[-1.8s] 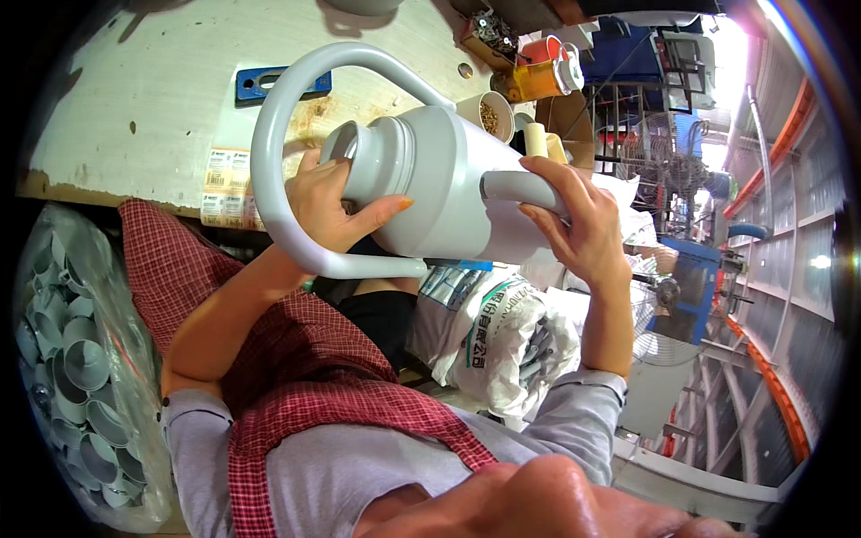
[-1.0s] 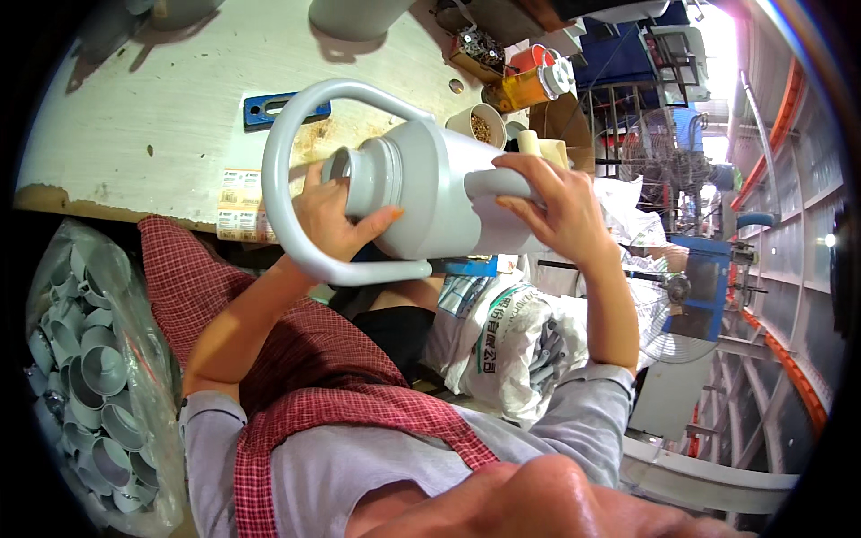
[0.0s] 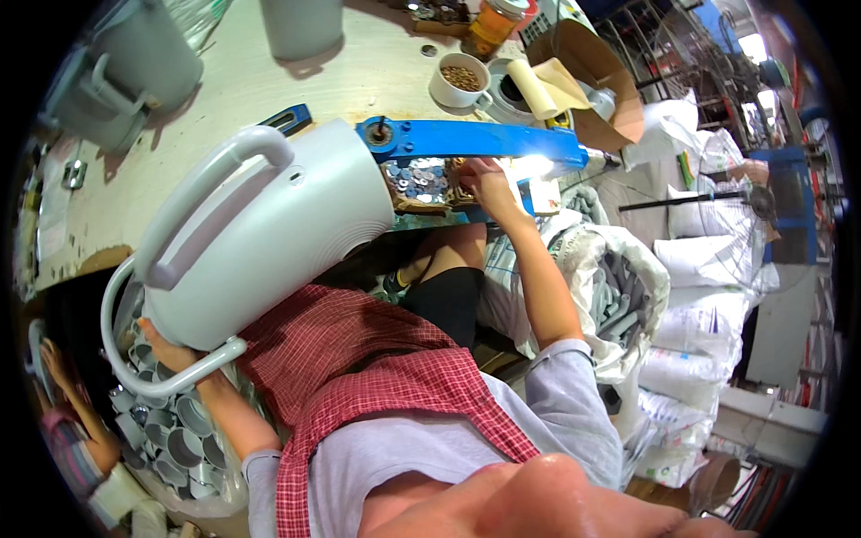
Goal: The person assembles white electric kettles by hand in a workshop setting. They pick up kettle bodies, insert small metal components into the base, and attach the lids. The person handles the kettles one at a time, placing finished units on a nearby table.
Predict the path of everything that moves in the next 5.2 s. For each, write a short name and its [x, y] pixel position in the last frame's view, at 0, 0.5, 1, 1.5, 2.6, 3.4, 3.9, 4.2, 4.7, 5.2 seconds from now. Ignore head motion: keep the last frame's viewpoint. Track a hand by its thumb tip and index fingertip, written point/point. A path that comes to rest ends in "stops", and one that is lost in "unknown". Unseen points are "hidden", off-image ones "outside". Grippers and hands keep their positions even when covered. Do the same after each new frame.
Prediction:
grey plastic kettle body: [269, 235] [279, 231] [273, 226] [262, 228] [301, 194] [338, 187] [315, 178] [315, 181] [296, 185] [213, 150]
left hand: [142, 320]/[158, 295] [150, 322]/[169, 296] [148, 322]/[164, 296] [149, 333]/[163, 308] [162, 271]/[185, 250] [183, 224]/[211, 217] [170, 211]/[200, 210] [170, 216]/[202, 215] [169, 213]/[185, 208] [199, 213]/[213, 203]
right hand: [474, 180]/[464, 166] [407, 121]/[409, 113] [399, 126]/[397, 113] [428, 182]/[429, 177] [438, 164]/[447, 141] [457, 129]/[468, 85] [390, 112]/[374, 71] [390, 115]/[382, 77] [374, 116]/[367, 81] [564, 353]/[574, 348]

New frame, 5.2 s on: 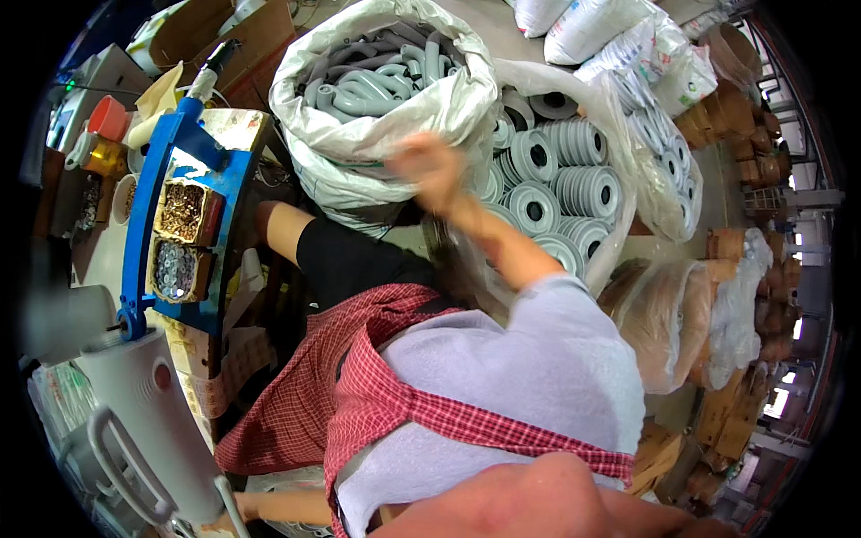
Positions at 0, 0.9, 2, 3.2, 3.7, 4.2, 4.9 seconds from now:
grey plastic kettle body: [151, 424] [246, 426] [257, 466] outside [306, 459] [304, 452] [302, 467]
round grey base cap: hidden [227, 316] [206, 368] [299, 447] [364, 369] [367, 366] [371, 384]
small barcode sticker: hidden hidden hidden [187, 380] [215, 429] [330, 423] [334, 421]
left hand: [187, 449]/[188, 434] [278, 512]/[263, 491] outside outside [261, 515]/[259, 507] [258, 515]/[254, 506] [257, 524]/[252, 512]
right hand: [396, 165]/[393, 152] [293, 328]/[217, 291] [216, 367]/[188, 348] [188, 383]/[178, 376] [214, 415]/[207, 419] [317, 424]/[295, 429] [368, 395]/[319, 425]

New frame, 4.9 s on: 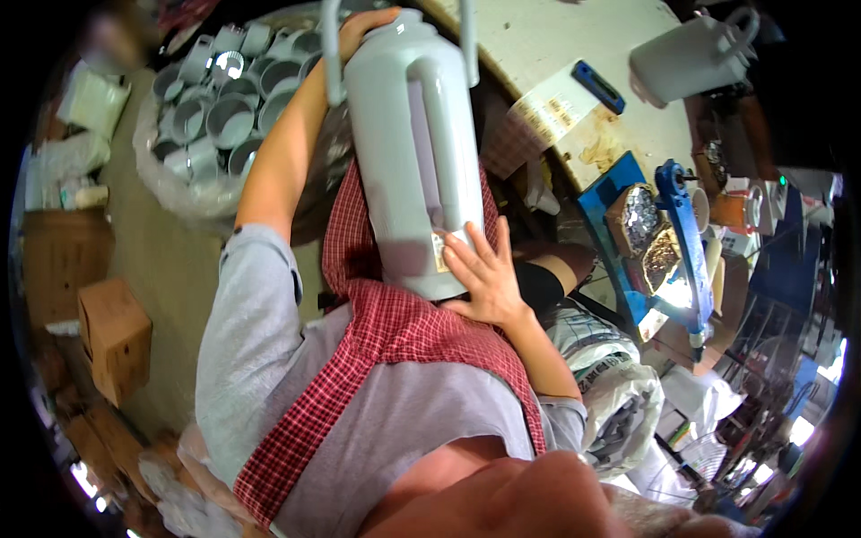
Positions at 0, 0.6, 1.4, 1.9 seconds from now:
grey plastic kettle body: [417, 155] outside hidden hidden
grey plastic kettle body: [686, 61] [688, 52] [492, 167] [483, 194]
round grey base cap: [430, 286] outside hidden hidden
right hand: [444, 304]/[458, 238] [744, 39]/[763, 47] [647, 32]/[647, 22] [647, 268]/[655, 265]

